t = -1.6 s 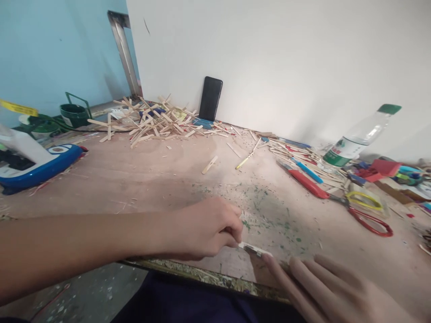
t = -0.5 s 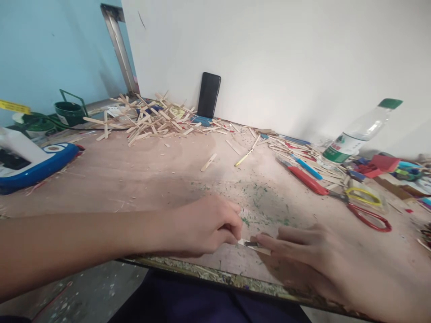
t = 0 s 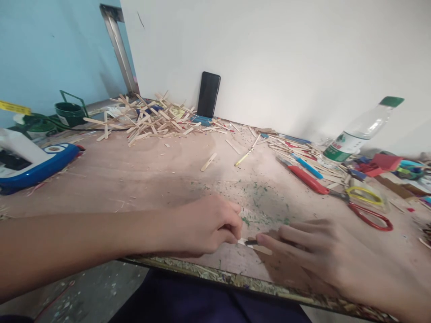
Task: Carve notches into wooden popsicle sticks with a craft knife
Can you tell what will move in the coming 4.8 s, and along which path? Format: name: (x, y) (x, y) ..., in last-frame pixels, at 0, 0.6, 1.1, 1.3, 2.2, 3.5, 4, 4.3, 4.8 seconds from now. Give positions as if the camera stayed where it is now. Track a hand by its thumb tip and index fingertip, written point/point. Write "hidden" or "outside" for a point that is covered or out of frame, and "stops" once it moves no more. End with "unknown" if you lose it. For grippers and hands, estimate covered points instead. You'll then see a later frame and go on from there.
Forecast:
left hand: (232, 237)/(233, 250) (233, 237)/(233, 250) (233, 237)/(232, 249) (234, 238)/(233, 250) (234, 237)/(234, 250) (227, 253)/(219, 254) (224, 254)/(223, 252) (218, 255)/(213, 257) (217, 255)/(221, 253)
right hand: (275, 256)/(254, 240) (276, 247)/(252, 238) (285, 249)/(258, 239) (282, 255)/(255, 236) (297, 261)/(256, 240) (281, 250)/(254, 244) unknown

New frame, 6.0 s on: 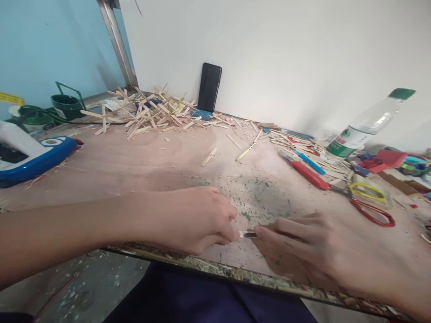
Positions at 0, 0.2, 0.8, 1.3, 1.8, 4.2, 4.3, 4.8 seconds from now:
right hand: (278, 244)/(256, 232) (272, 246)/(249, 233) (281, 242)/(254, 225) (275, 244)/(250, 243) (271, 235)/(263, 258) (274, 235)/(251, 234) (271, 236)/(247, 231) (269, 240)/(246, 236)

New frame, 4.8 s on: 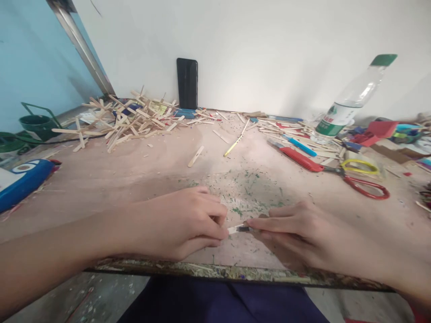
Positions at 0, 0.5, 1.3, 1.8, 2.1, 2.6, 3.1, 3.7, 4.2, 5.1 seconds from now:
left hand: (221, 238)/(215, 250) (236, 246)/(236, 212) (240, 253)/(237, 206) (239, 254)/(236, 206) (239, 254)/(236, 206) (239, 254)/(236, 206) (236, 252)/(239, 205) (223, 223)/(226, 234) (223, 219)/(223, 234) (222, 217)/(226, 234)
right hand: (261, 233)/(238, 232) (261, 230)/(240, 225) (264, 229)/(241, 228) (261, 233)/(237, 232) (260, 231)/(236, 231) (264, 229)/(237, 227) (260, 230)/(238, 230) (268, 231)/(243, 230) (263, 225)/(251, 234) (257, 222)/(259, 246)

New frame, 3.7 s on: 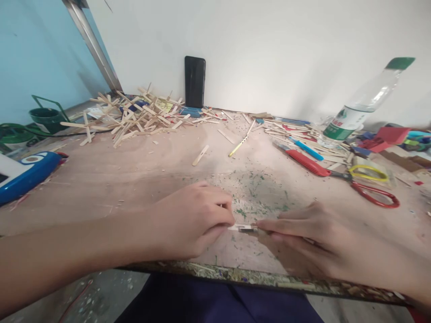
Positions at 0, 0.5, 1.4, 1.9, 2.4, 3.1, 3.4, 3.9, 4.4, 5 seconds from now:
right hand: (273, 235)/(247, 232) (269, 228)/(255, 237) (262, 225)/(263, 249) (253, 230)/(255, 248) (255, 228)/(267, 254) (264, 235)/(248, 238) (261, 240)/(250, 243) (257, 230)/(286, 264) (255, 230)/(284, 262) (264, 235)/(247, 239)

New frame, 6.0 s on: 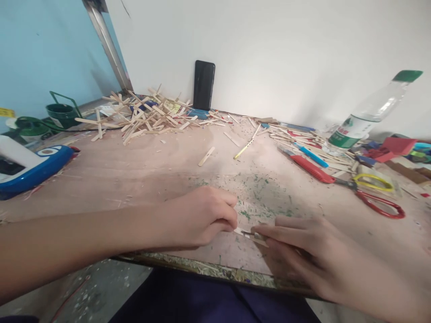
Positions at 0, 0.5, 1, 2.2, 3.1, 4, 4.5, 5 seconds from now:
left hand: (231, 221)/(230, 238) (231, 220)/(232, 238) (231, 219)/(231, 238) (227, 234)/(219, 243) (227, 236)/(218, 244) (228, 241)/(221, 243) (227, 238)/(217, 244) (229, 237)/(212, 246)
right hand: (267, 238)/(259, 252) (276, 249)/(253, 229) (275, 252)/(255, 233) (273, 238)/(252, 236) (284, 248)/(254, 229) (266, 235)/(247, 241) (280, 253)/(255, 232) (278, 250)/(253, 230)

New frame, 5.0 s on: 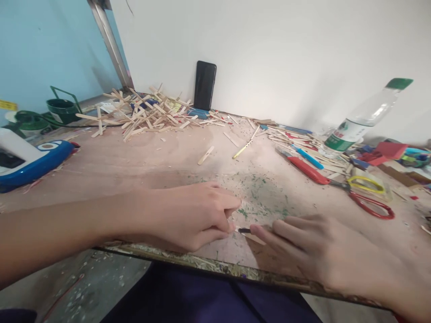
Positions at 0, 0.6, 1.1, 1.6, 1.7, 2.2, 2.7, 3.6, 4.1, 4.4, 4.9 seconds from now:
notched wooden popsicle stick: (246, 234) (245, 234) (246, 235) (246, 234) (246, 235) (246, 234) (242, 217) (236, 212) (236, 212) (236, 217) (244, 219)
slim craft knife: (263, 232) (268, 216) (267, 231) (265, 230) (265, 231) (266, 230) (268, 227) (260, 220) (255, 220) (262, 222) (270, 225)
left hand: (226, 234)/(210, 242) (230, 218)/(230, 233) (233, 218)/(228, 234) (233, 218)/(232, 234) (233, 219)/(232, 234) (231, 218)/(231, 235) (228, 219)/(227, 229) (237, 238)/(247, 200) (237, 238)/(246, 201) (240, 243)/(244, 200) (230, 211)/(226, 222)
right hand: (274, 247)/(251, 228) (279, 218)/(255, 211) (273, 235)/(250, 236) (266, 232)/(246, 236) (267, 233)/(246, 235) (266, 228)/(245, 229) (269, 227)/(250, 230) (261, 224)/(246, 223) (255, 225)/(241, 225) (264, 219)/(252, 226) (274, 226)/(252, 227)

